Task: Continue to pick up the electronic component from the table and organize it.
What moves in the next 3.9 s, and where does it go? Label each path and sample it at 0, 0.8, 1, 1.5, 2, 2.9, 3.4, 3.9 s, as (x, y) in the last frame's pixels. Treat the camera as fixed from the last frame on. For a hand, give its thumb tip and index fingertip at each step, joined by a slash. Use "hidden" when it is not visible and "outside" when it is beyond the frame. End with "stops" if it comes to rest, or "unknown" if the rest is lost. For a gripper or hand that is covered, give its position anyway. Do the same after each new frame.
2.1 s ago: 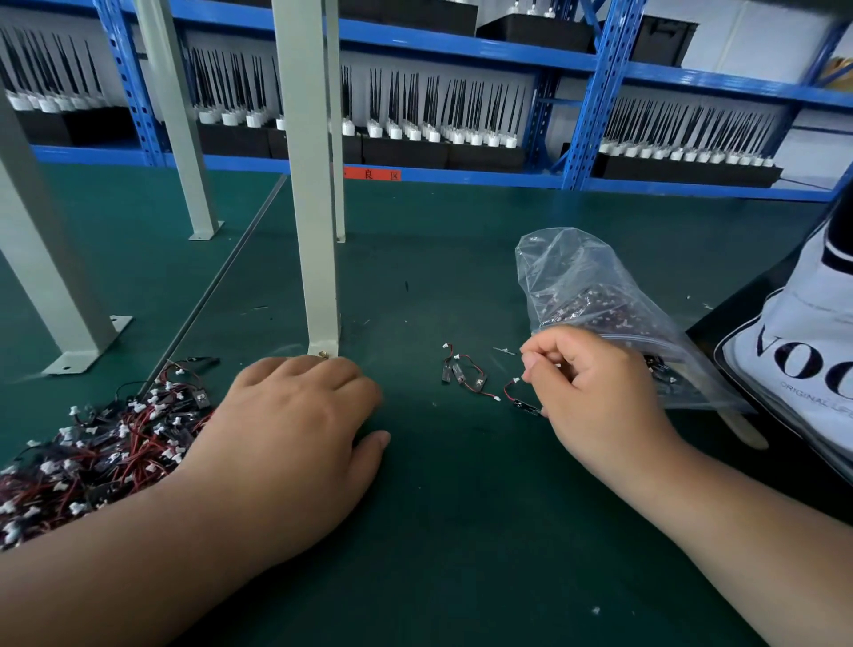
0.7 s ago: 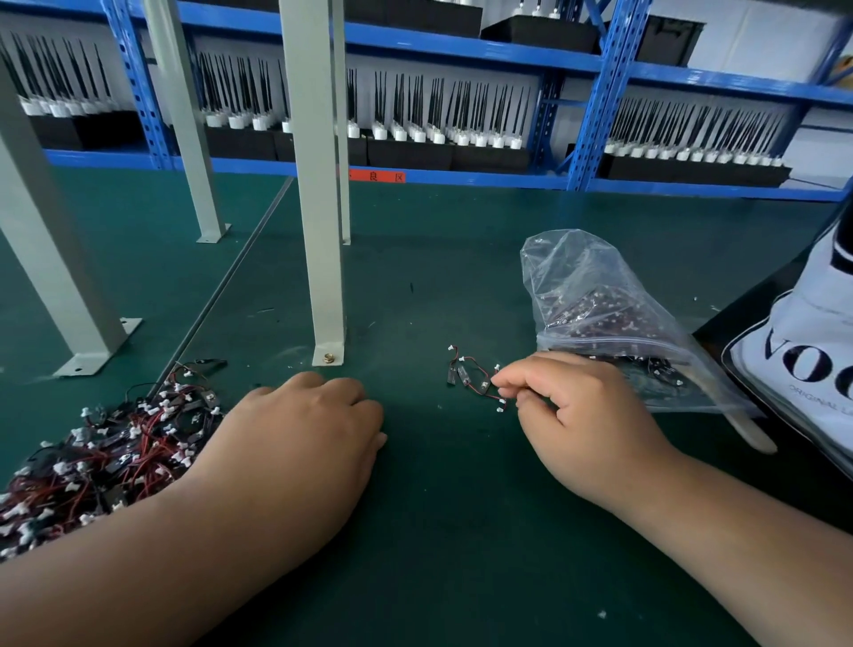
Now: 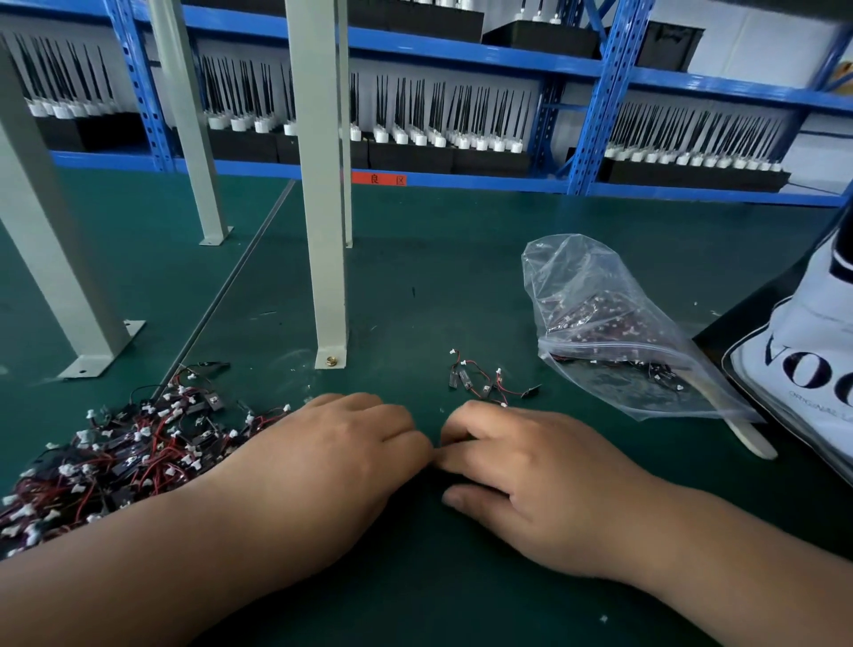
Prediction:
handful of wired components: hidden hidden hidden (377, 455) (377, 459) (388, 475) stops
left hand: (391, 474)/(407, 474) (418, 465)/(402, 467) (421, 466)/(409, 468) (442, 492)/(399, 411) (419, 468)/(394, 464) (407, 479)/(419, 481) (415, 483)/(421, 485) (420, 487)/(432, 482)
right hand: (440, 494)/(420, 464) (433, 487)/(429, 459) (428, 492)/(419, 450) (453, 470)/(472, 493) (427, 486)/(403, 435) (428, 494)/(439, 493) (424, 504)/(421, 475) (433, 486)/(441, 486)

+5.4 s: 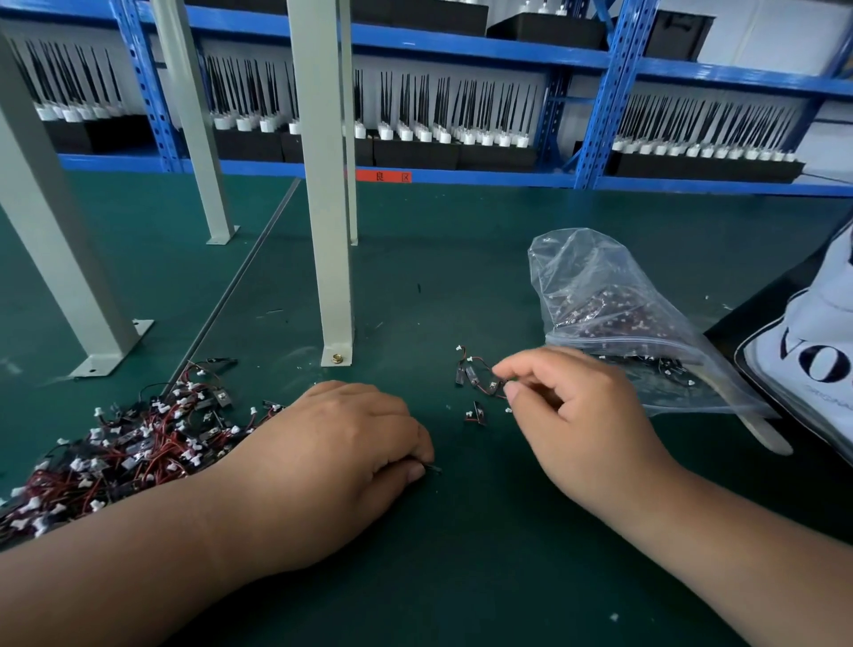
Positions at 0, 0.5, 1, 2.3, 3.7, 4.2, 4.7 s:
small wired circuit board: (432, 467) (431, 466) hidden (449, 395) stops
small wired circuit board: hidden hidden hidden hidden (425, 450) (445, 450) (466, 445)
left hand: (423, 467)/(429, 470) (422, 464)/(419, 463) (410, 457)/(420, 449) (409, 470)/(408, 426) (407, 452)/(415, 432) (421, 473)/(437, 439) (400, 453)/(437, 429)
right hand: (514, 387)/(495, 382) (515, 384)/(503, 384) (449, 483)/(425, 453) (484, 417)/(479, 372) (481, 458)/(462, 457) (442, 470)/(451, 472) (493, 420)/(528, 458)

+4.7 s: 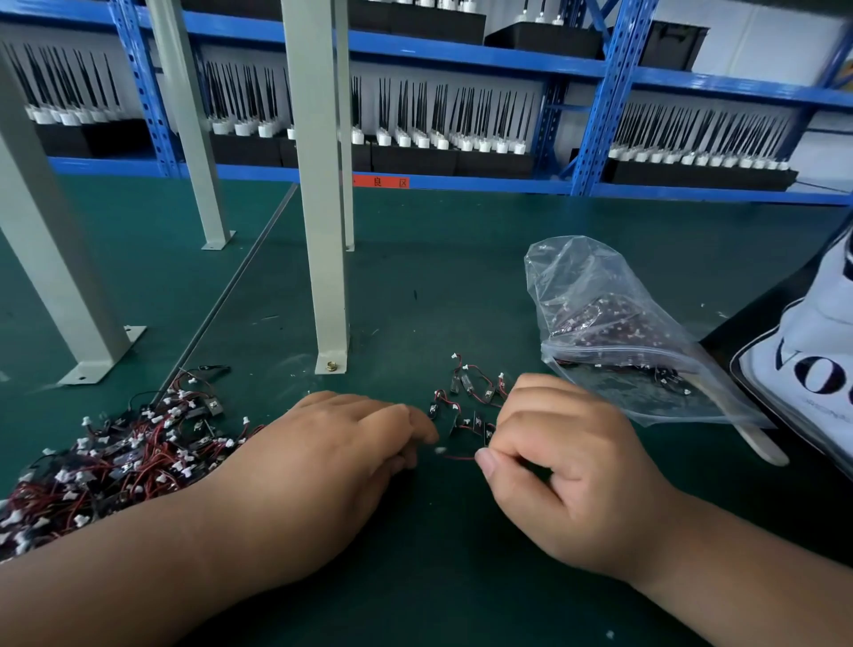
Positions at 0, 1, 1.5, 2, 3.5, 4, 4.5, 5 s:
clear zip bag of components: (617, 332) (617, 332) (617, 332) (617, 332) (617, 332) (617, 332) (607, 315) (610, 310)
small wired circuit board: (460, 456) (526, 445) (526, 445) (526, 445) hidden hidden hidden hidden
small cluster of wired components: (472, 380) (472, 380) (472, 380) (472, 380) hidden (513, 426) (639, 384) (638, 354)
left hand: (394, 463)/(431, 439) (406, 476)/(420, 463) (417, 475)/(421, 449) (417, 472)/(424, 447) (407, 467)/(408, 422) (406, 465)/(409, 427) (408, 469)/(414, 430) (407, 473)/(413, 433)
right hand: (487, 430)/(523, 469) (553, 347)/(534, 372) (470, 447)/(526, 437) (468, 481)/(488, 328) (426, 389)/(454, 397) (486, 411)/(525, 433) (631, 380)/(652, 409) (614, 339)/(633, 379)

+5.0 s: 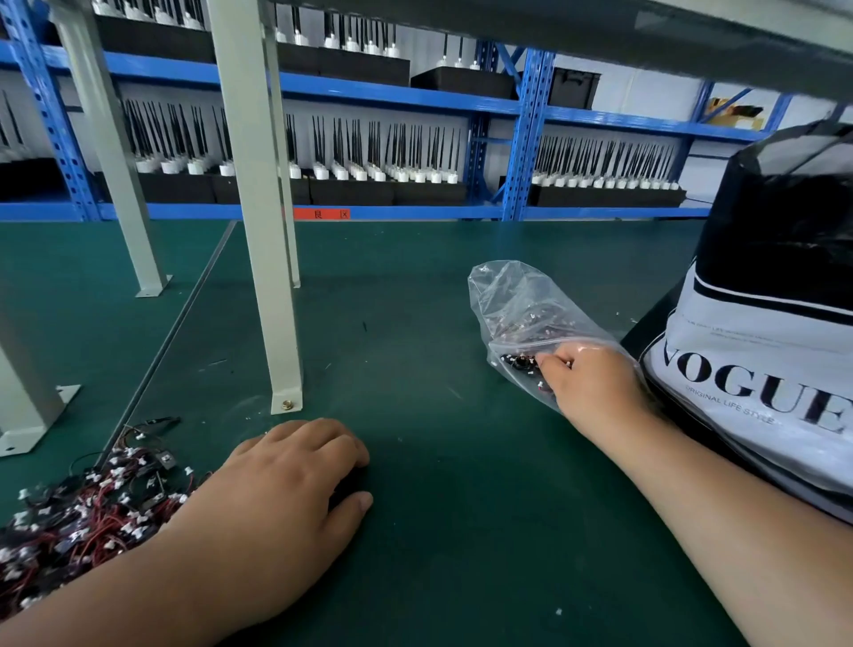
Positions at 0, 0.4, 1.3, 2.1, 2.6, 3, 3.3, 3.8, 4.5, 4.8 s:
clear zip bag of components: (537, 327) (536, 322) (532, 329) (539, 343) (539, 343) (539, 343) (543, 354) (550, 359) stops
handful of wired components: hidden hidden hidden (350, 498) (345, 492) (344, 492) (347, 489) (347, 490) (369, 504) (367, 499)
small cluster of wired components: (565, 363) (530, 370) hidden hidden hidden hidden hidden hidden hidden hidden
left hand: (369, 497)/(372, 460) (368, 495)/(366, 474) (366, 497)/(363, 460) (372, 491)/(345, 500) (361, 517)/(361, 462) (350, 495)/(353, 482) (363, 494)/(358, 477) (362, 493)/(358, 471) (389, 512)/(382, 484) (382, 513)/(384, 475)
right hand: (544, 352)/(564, 385) (504, 375)/(529, 357) (518, 378)/(548, 396) (450, 453)/(455, 450) (460, 418)/(478, 414) (447, 420)/(474, 424) (451, 415)/(497, 435) (410, 467)/(445, 461) (374, 525)/(403, 515) (384, 500)/(403, 514)

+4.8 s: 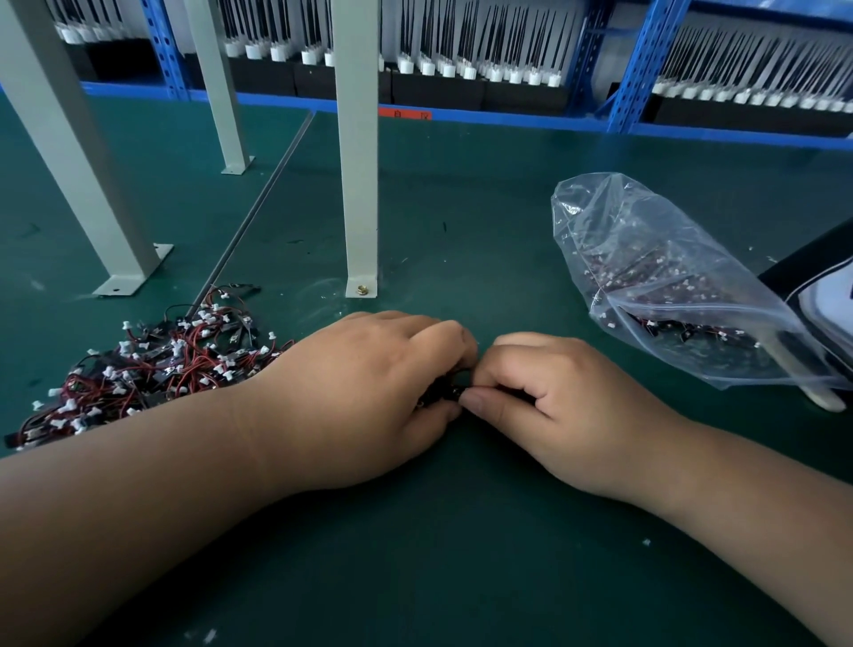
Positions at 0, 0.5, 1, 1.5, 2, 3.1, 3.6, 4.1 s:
handful of wired components: (444, 388) (447, 388) (451, 382) hidden hidden (428, 379) stops
small wired circuit board: hidden hidden hidden hidden (486, 326) (531, 407) stops
small wired circuit board: hidden hidden hidden hidden (476, 321) (531, 338) (516, 334) (517, 328)
small wired circuit board: hidden (473, 389) (467, 392) (468, 373) (505, 328) (541, 317) (541, 313) (557, 340)
left hand: (459, 405)/(464, 368) (445, 388)/(463, 380) (449, 376)/(453, 379) (459, 369)/(451, 378) (446, 372)/(432, 381) (455, 376)/(448, 375) stops
right hand: (462, 392)/(480, 410) (484, 376)/(515, 402) (477, 388)/(473, 370) (481, 376)/(474, 385) (517, 326)/(520, 347) (528, 304)/(537, 308) (519, 324)/(526, 308) (541, 297)/(528, 290)

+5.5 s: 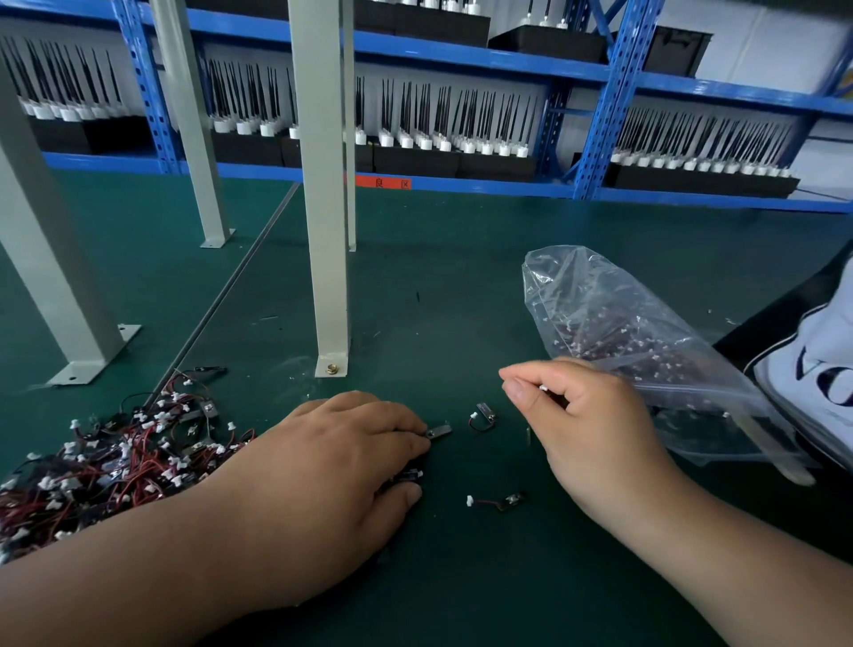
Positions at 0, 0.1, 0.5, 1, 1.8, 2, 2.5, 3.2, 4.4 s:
handful of wired components: (405, 476) (406, 476) (405, 478) (407, 480) (415, 484) (415, 484) (416, 488) (420, 506) hidden
small wired circuit board: (500, 502) (500, 502) (500, 502) (500, 502) (486, 395) (507, 365) (517, 384) (508, 375) (508, 375)
small wired circuit board: (532, 427) (536, 424) (504, 397) (500, 404) stops
small wired circuit board: (437, 432) (437, 431) (445, 419) (445, 435) (454, 413) stops
left hand: (424, 484)/(446, 438) (424, 484)/(443, 439) (425, 486)/(443, 428) (425, 490)/(446, 453) (426, 500)/(446, 472) (421, 504)/(445, 467) (425, 509)/(453, 467) (428, 530)/(461, 506) (434, 509)/(429, 516)
right hand: (511, 383)/(499, 388) (516, 383)/(501, 372) (523, 396)/(495, 364) (529, 443)/(516, 435) (495, 401)/(526, 411) (511, 387)/(519, 386) (516, 407)/(498, 376) (493, 420)/(514, 405) (486, 431)/(490, 358)

